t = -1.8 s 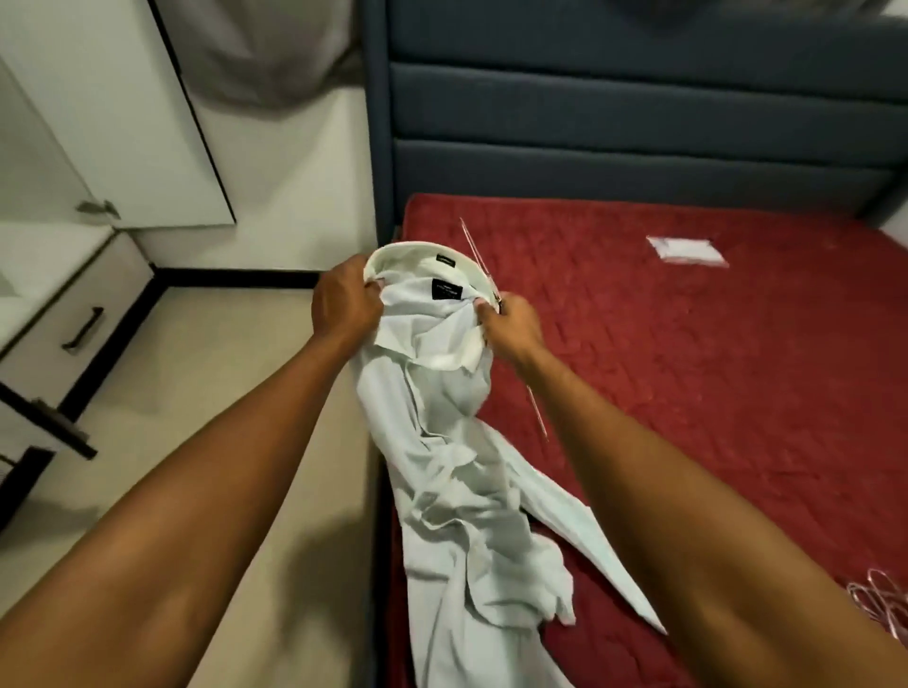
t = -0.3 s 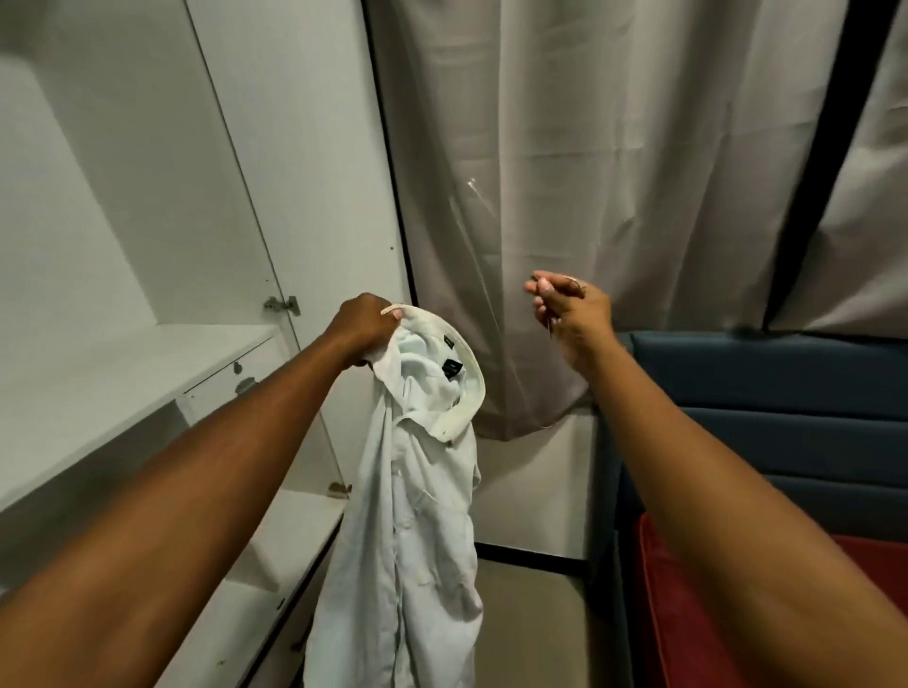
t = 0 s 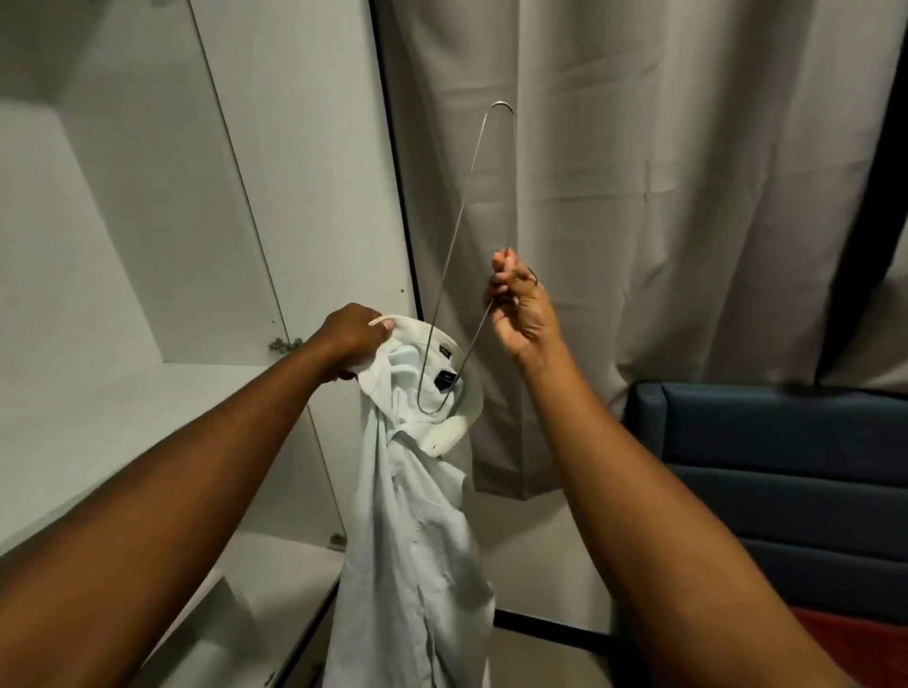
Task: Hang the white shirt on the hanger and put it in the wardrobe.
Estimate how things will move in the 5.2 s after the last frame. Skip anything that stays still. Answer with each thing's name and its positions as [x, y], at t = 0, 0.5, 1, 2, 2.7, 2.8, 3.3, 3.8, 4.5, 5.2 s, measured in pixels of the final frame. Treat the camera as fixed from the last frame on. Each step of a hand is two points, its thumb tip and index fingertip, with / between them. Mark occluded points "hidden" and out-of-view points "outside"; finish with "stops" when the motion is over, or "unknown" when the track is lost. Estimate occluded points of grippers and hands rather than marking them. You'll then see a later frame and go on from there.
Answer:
white button-up shirt: [411, 525] [389, 405] [396, 395] [301, 405] [261, 429] [274, 417] [303, 397] [316, 397] [308, 405] [338, 394]
metal wire hanger: [468, 270] [367, 248] [363, 332] [269, 283] [221, 293] [230, 287] [257, 268] [292, 252] [295, 283] [299, 271]
left hand: [389, 318]/[384, 342] [344, 245]/[325, 268] [321, 255]/[299, 265] [231, 281]/[227, 284] [169, 295]/[171, 293] [183, 291]/[187, 291] [210, 283]/[196, 276] [155, 300]/[121, 317] [185, 301]/[174, 287] [265, 285]/[247, 271]
right hand: [496, 278]/[501, 257] [410, 294]/[403, 292] [385, 336]/[374, 343] [337, 276]/[327, 273] [338, 291]/[337, 295] [298, 262]/[289, 265] [238, 228]/[246, 242] [288, 219]/[294, 234] [292, 249]/[300, 257] [280, 236]/[286, 248]

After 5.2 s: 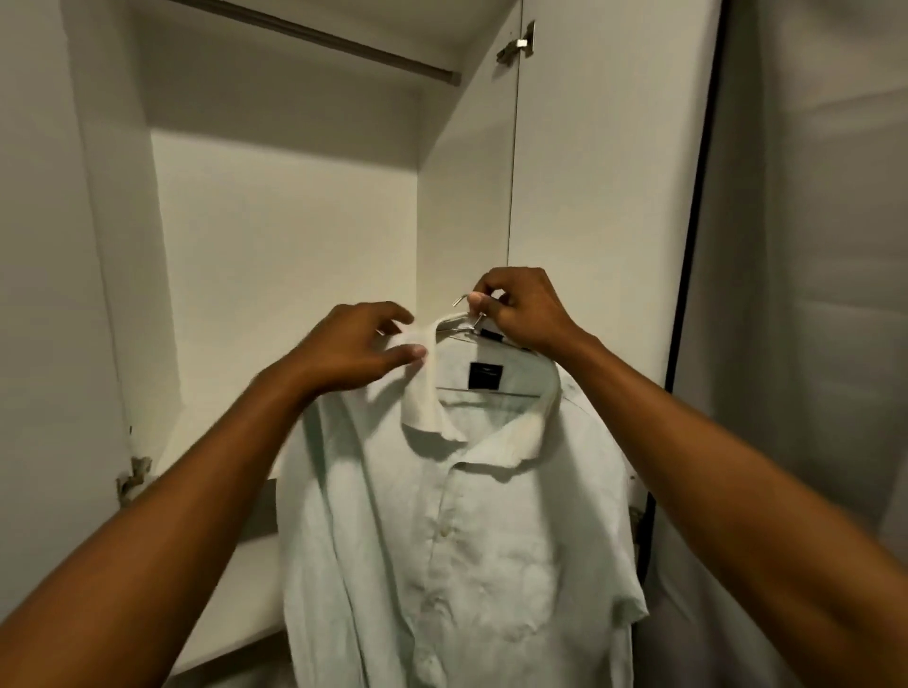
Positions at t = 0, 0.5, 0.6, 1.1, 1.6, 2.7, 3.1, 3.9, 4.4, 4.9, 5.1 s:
white button-up shirt: [461, 518] [441, 485] [443, 474] [394, 431] [367, 354] [376, 317] [370, 296] [375, 200] [366, 200] [368, 185] [364, 176]
metal wire hanger: [480, 340] [437, 327] [439, 323] [403, 313] [369, 253] [358, 215] [361, 214] [360, 88] [373, 74] [364, 56] [355, 49]
left hand: [421, 350]/[416, 327] [406, 318]/[394, 325] [409, 317]/[397, 324] [351, 322]/[335, 325] [346, 246]/[344, 248] [335, 208]/[334, 210] [337, 210]/[335, 214] [378, 125]/[342, 86] [365, 114]/[342, 90] [358, 87]/[338, 78] [353, 87]/[332, 76]
right hand: [470, 295]/[474, 310] [541, 323]/[534, 325] [495, 290]/[491, 291] [395, 282]/[398, 286] [411, 225]/[410, 248] [445, 254]/[448, 257] [433, 226]/[426, 240] [422, 99]/[428, 128] [414, 103]/[410, 112] [398, 83]/[396, 88] [387, 79]/[386, 80]

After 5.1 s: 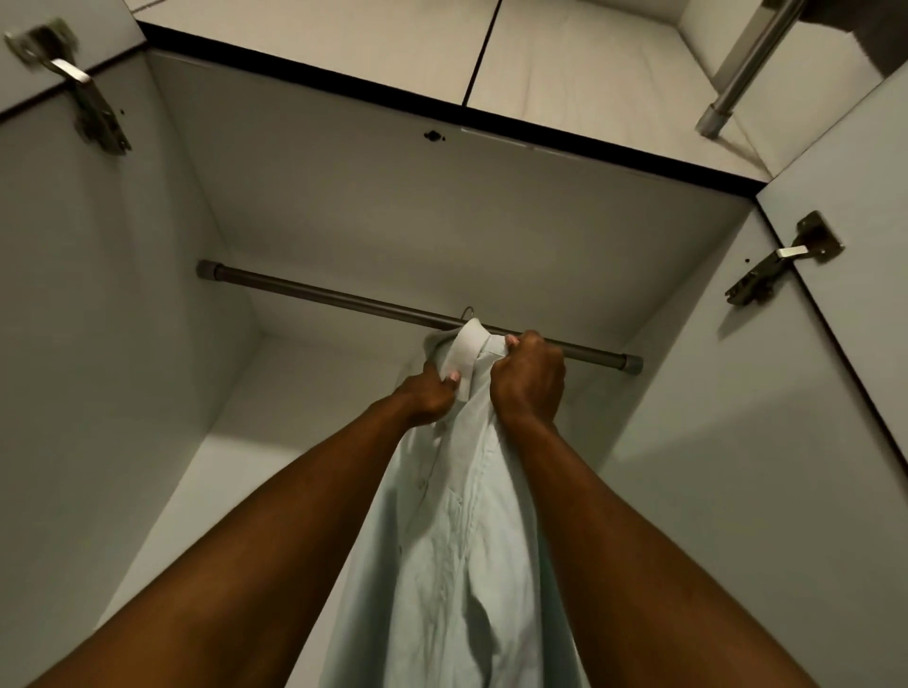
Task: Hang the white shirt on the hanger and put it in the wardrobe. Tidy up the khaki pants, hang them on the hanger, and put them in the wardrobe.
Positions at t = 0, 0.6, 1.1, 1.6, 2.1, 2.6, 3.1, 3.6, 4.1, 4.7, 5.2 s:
white button-up shirt: [461, 518] [391, 600] outside outside outside hidden hidden hidden hidden hidden hidden
left hand: [463, 370]/[437, 363] [405, 424]/[388, 418] outside unknown
right hand: [517, 344]/[516, 349] [422, 369]/[449, 368] outside unknown

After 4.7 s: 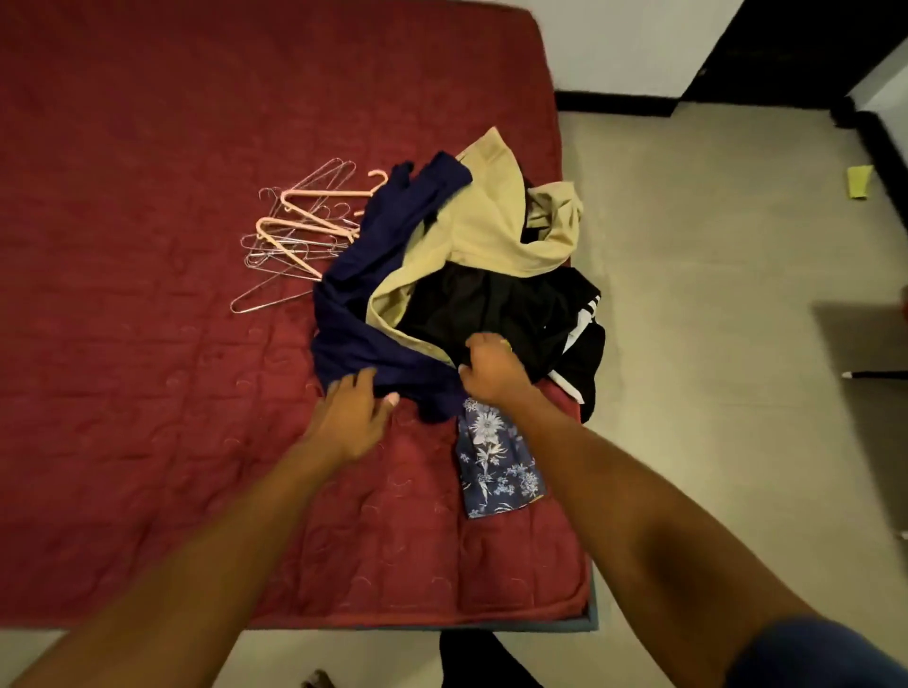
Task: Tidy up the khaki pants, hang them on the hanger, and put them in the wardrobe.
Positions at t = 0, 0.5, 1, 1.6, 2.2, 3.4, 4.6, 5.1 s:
khaki pants: [482, 227] [477, 218] [457, 157] [333, 299] outside outside [21, 441] [74, 464]
left hand: [392, 396]/[369, 374] [394, 359]/[373, 348] [362, 180]/[392, 238] [292, 363]/[313, 341] outside outside [7, 466]/[10, 476] [61, 474]/[74, 465]
right hand: [465, 373]/[477, 355] [509, 248]/[519, 246] [523, 23]/[515, 9] [305, 215]/[309, 193] outside outside outside [80, 468]/[87, 463]

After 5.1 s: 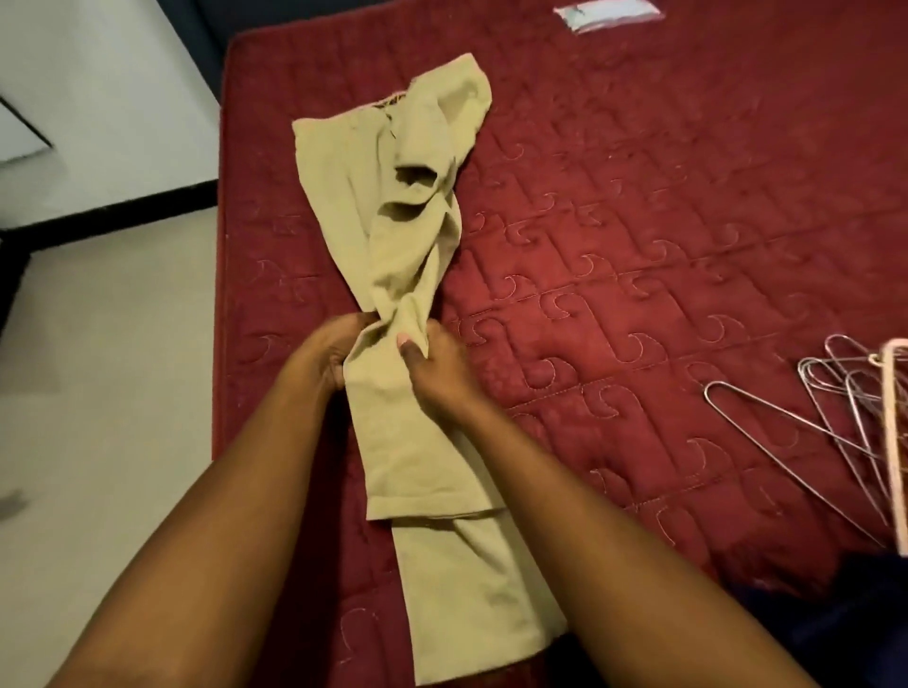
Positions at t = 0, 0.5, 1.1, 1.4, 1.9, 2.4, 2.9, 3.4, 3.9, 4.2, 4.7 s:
khaki pants: [404, 326] [404, 251] [326, 403] [345, 348] [343, 412] [343, 404] [383, 300] [363, 310] [377, 255] [382, 247] [337, 260]
left hand: [389, 321]/[402, 329] [316, 405]/[303, 423] [446, 587]/[428, 591] [348, 541]/[312, 558] [330, 592]/[318, 563] [301, 615]/[255, 615] [506, 497]/[486, 461] [383, 342]/[389, 331] [338, 213]/[295, 209] [369, 245]/[340, 195] [319, 240]/[315, 248]
right hand: [401, 340]/[409, 341] [602, 385]/[682, 349] [459, 401]/[459, 441] [371, 552]/[409, 547] [416, 569]/[398, 539] [440, 594]/[442, 609] [546, 458]/[575, 408] [443, 354]/[431, 349] [507, 183]/[516, 222] [485, 146]/[502, 158] [305, 203]/[307, 219]

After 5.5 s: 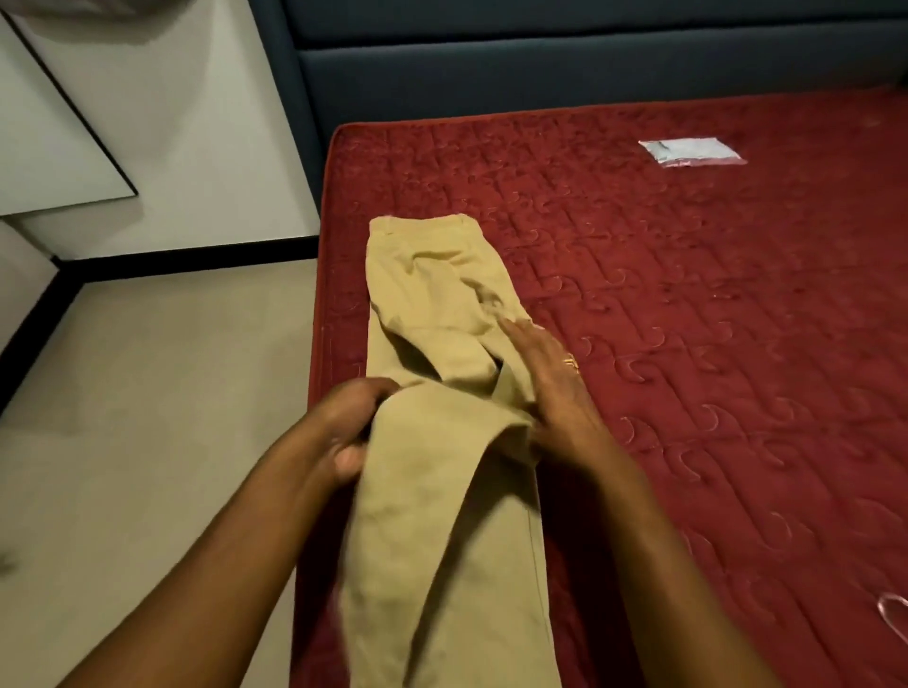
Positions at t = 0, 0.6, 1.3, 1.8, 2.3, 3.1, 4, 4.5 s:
khaki pants: [447, 426] [445, 358] [452, 343] [450, 348] [454, 380] [468, 594] [510, 543] [510, 543]
left hand: [417, 398]/[443, 398] [320, 197]/[336, 225] [367, 278]/[363, 267] [381, 270]/[362, 241] [402, 366]/[379, 326] [368, 646]/[339, 559] outside/[794, 629] [775, 656]/[759, 605]
right hand: [519, 409]/[505, 320] [508, 202]/[490, 218] [542, 296]/[532, 287] [558, 271]/[570, 271] [560, 298]/[560, 314] [541, 664]/[559, 625] outside outside

